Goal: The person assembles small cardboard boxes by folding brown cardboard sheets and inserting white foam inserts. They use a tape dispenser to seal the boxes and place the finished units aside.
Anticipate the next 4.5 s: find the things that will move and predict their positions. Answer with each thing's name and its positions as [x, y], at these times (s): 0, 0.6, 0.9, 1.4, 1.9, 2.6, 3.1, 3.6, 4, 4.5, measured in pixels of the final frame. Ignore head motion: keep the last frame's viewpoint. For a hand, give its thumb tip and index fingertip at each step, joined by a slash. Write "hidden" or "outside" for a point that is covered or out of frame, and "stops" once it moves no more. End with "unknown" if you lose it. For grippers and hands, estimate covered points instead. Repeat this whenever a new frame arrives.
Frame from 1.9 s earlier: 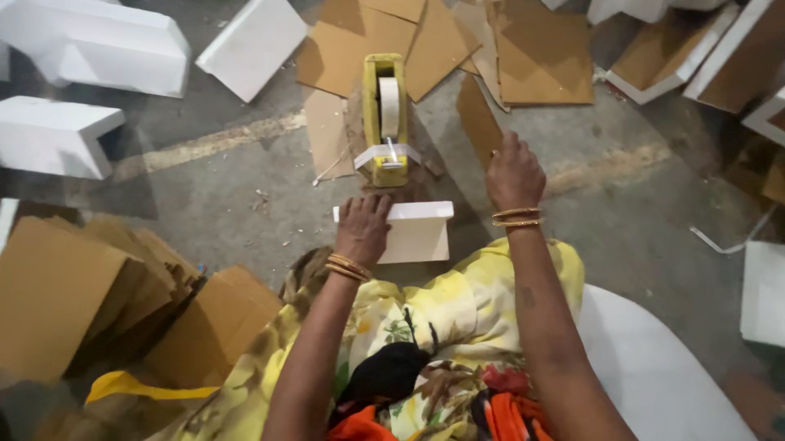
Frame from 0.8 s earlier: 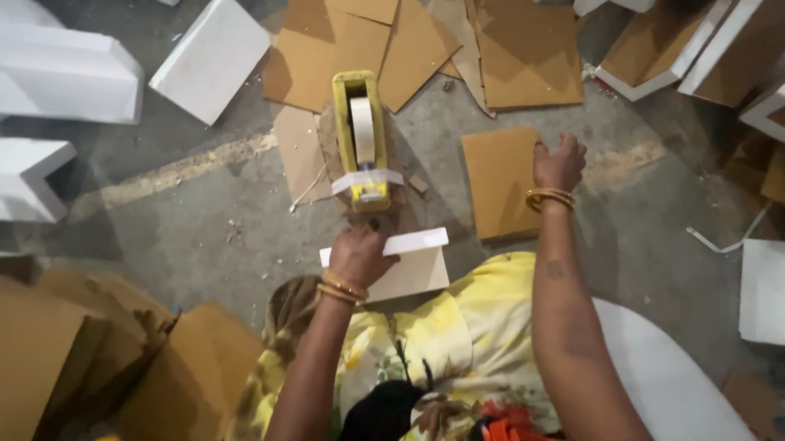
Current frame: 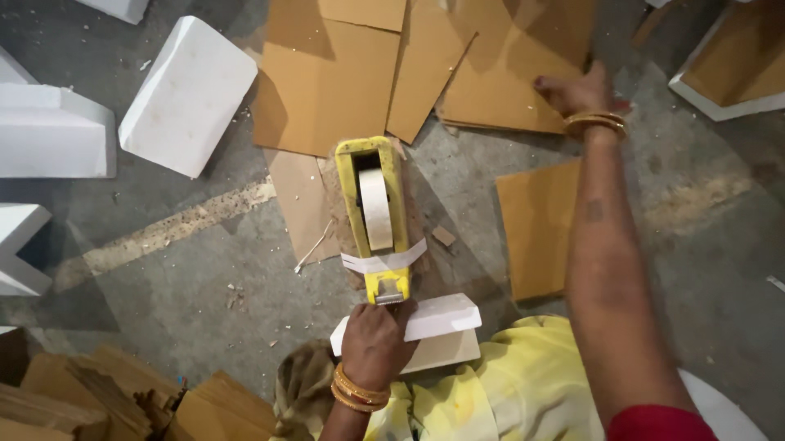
white foam corner piece: [415, 331] [413, 333] [414, 330] [414, 331] [411, 332] [399, 349] stops
stack of square cardboard sheets: [518, 67] [492, 64] [487, 66] [491, 71] [606, 175] [603, 154] [552, 139] [545, 141] [550, 137] [547, 165]
long folded cardboard sheet: [326, 76] [326, 76] [326, 76] [326, 76] [326, 76] [326, 76] [326, 76] [329, 57] [351, 39] outside
left hand: [414, 327]/[412, 308] [415, 335]/[412, 311] [410, 335]/[414, 307] [414, 329]/[414, 305] [423, 326]/[410, 300] [289, 229]/[291, 239] [290, 79]/[235, 47] [285, 54]/[249, 40] [286, 8]/outside outside
right hand: [534, 81]/[571, 61] [515, 44]/[525, 42] [506, 44]/[519, 33] [519, 42]/[514, 36] [609, 182]/[647, 164] [613, 194]/[645, 171] [592, 183]/[598, 167] [584, 187]/[588, 171] [586, 181]/[589, 168] [581, 205]/[585, 183]

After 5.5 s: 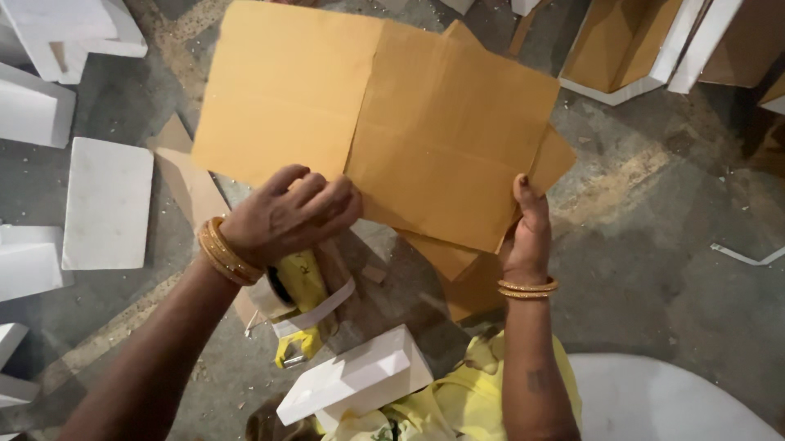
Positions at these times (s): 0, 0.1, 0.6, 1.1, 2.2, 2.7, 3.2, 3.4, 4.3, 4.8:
stack of square cardboard sheets: [485, 202] [484, 202] [484, 198] [476, 203] [453, 195] [467, 196] [442, 166] [442, 162] [419, 206] [434, 201]
long folded cardboard sheet: [368, 123] [370, 116] [362, 129] [351, 121] [360, 159] [393, 144] [138, 71] [211, 107] [422, 177] [279, 114]
left hand: [328, 205]/[357, 196] [316, 202]/[363, 186] [250, 137]/[210, 96] [169, 78]/[150, 58] [142, 98]/[149, 97] [212, 56]/[214, 59] outside/[25, 61] [121, 111]/[144, 123] [334, 168]/[324, 154] [177, 155]/[191, 146]
right hand: [526, 182]/[512, 165] [527, 181]/[513, 165] [537, 188]/[521, 172] [510, 178]/[513, 182] [517, 203]/[510, 190] [529, 204]/[530, 178] [495, 204]/[503, 178] [496, 199]/[503, 179] [512, 195]/[479, 181] [512, 186]/[486, 172]

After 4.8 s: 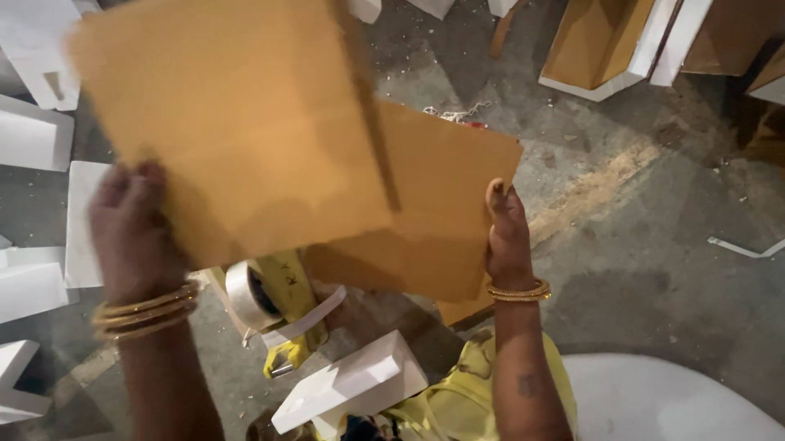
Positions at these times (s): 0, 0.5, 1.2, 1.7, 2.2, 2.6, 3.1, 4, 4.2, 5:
stack of square cardboard sheets: [423, 202] [468, 205] [442, 163] [425, 171] [427, 171] [421, 190] [418, 198] [427, 197] [430, 198] [424, 207]
long folded cardboard sheet: [239, 129] [346, 182] hidden hidden hidden hidden hidden hidden hidden hidden
square creased cardboard sheet: [210, 126] [210, 126] [210, 126] [260, 119] [292, 102] [299, 102] [327, 128] [334, 228] [338, 229] [357, 255]
left hand: [153, 169]/[167, 158] [270, 191]/[267, 198] [355, 144]/[344, 128] [246, 161]/[202, 133] [293, 158]/[281, 147] [308, 118]/[291, 85] [340, 134]/[319, 101] [352, 171]/[340, 146] [354, 171]/[340, 154] [347, 192]/[340, 179]
right hand: [501, 186]/[477, 170] [492, 201]/[483, 168] [484, 191]/[488, 179] [464, 190]/[467, 178] [466, 189]/[468, 179] [461, 195]/[460, 189] [453, 199]/[453, 188] [457, 203]/[455, 193] [459, 200]/[458, 188] [454, 203]/[454, 196]

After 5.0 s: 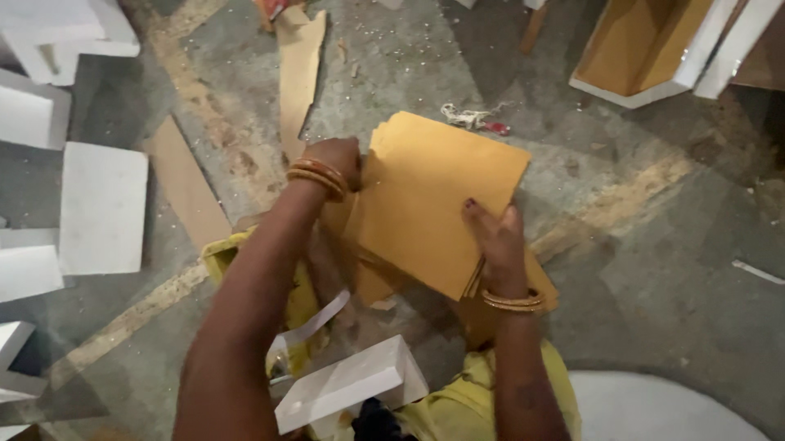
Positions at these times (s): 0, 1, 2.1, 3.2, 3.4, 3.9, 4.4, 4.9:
stack of square cardboard sheets: [438, 202] [494, 152] [495, 145] [516, 163] [463, 164] [430, 161] [392, 147] [430, 180]
square creased cardboard sheet: [368, 257] [385, 262] [406, 271] [400, 108] [451, 148] hidden hidden hidden
left hand: [355, 179]/[348, 165] [377, 203]/[364, 183] [395, 233]/[379, 182] [313, 103]/[302, 93] [373, 126]/[362, 106] [373, 162]/[331, 72] [354, 154]/[325, 109] [363, 230]/[317, 175]
right hand: [470, 201]/[470, 192] [535, 186]/[539, 169] [532, 182]/[542, 162] [539, 177]/[534, 162] [540, 179]/[519, 158] [467, 203]/[477, 180] [450, 196]/[459, 168] [489, 197]/[499, 173]

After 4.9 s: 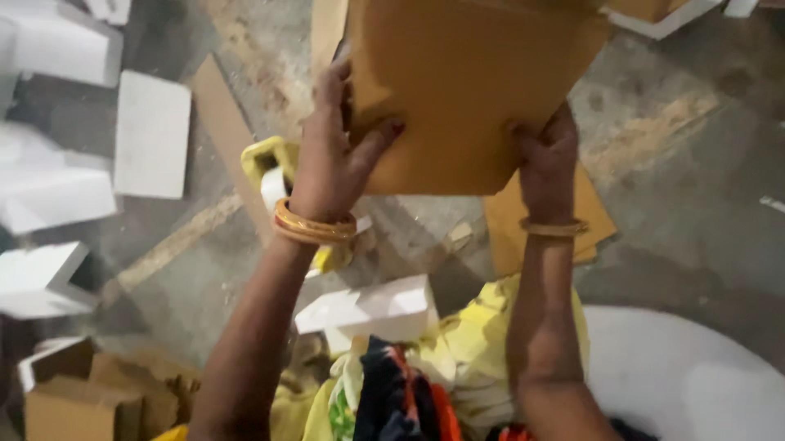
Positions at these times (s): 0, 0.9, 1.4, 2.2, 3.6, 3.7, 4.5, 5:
white foam corner piece: [365, 312] [229, 345] [240, 363] [249, 365] [348, 258] [353, 250] [368, 274] [366, 275]
stack of square cardboard sheets: [460, 86] [446, 205] [444, 247] [395, 272] [393, 261] [397, 257] [394, 249] [394, 249]
rectangular cardboard sheet: hidden [555, 127] [555, 127] [555, 127] [555, 127] [555, 127] [552, 118] [581, 94]
left hand: [394, 124]/[355, 54] [204, 356]/[173, 350] [219, 362]/[183, 344] [236, 356]/[204, 336] [341, 250]/[321, 235] [347, 245]/[328, 227] [368, 263]/[352, 244] [372, 263]/[357, 248]
right hand: [517, 117]/[527, 96] [481, 213]/[485, 189] [474, 258]/[465, 225] [409, 254]/[407, 227] [419, 282]/[415, 239] [418, 290]/[416, 244] [549, 161]/[590, 132] [586, 146]/[640, 115]

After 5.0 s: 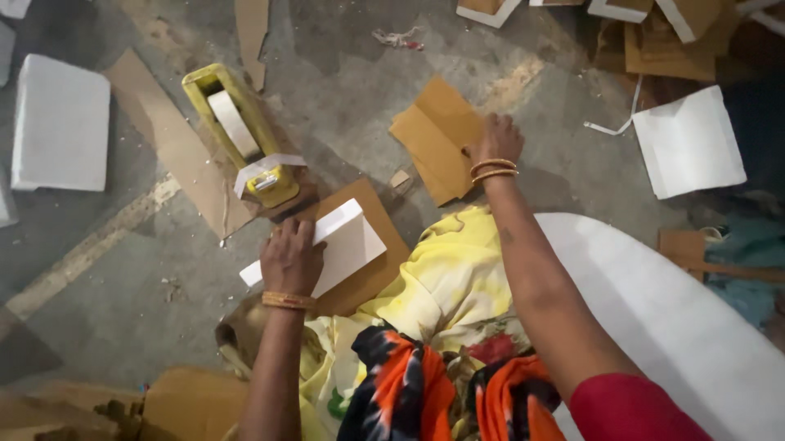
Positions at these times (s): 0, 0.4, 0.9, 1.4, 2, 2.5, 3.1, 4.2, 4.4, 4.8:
white foam corner piece: [321, 249] [314, 258] [300, 266] [290, 261] [299, 271] [313, 315] [333, 316] [326, 311] [338, 296] [302, 251]
rectangular cardboard sheet: [454, 125] [414, 174] [326, 278] [331, 282] [332, 291] [343, 329] [353, 336] [346, 327] [347, 314] [337, 280]
square cardboard sheet: hidden hidden hidden hidden hidden [322, 239] [327, 240] [314, 251] [307, 246] [303, 225]
left hand: [323, 246]/[310, 227] [314, 254]/[302, 226] [316, 247]/[304, 227] [305, 260]/[291, 247] [295, 258]/[289, 237] [281, 268]/[269, 234] [291, 256]/[289, 230] [296, 271]/[288, 257] [337, 294]/[314, 274] [291, 261]/[289, 242]
right hand: [466, 146]/[492, 118] [459, 195]/[454, 179] [335, 263]/[310, 246] [345, 259]/[314, 217] [345, 255]/[316, 246] [357, 305]/[338, 292] [394, 310]/[360, 294] [382, 296]/[347, 282] [383, 286]/[347, 270] [367, 239]/[340, 205]

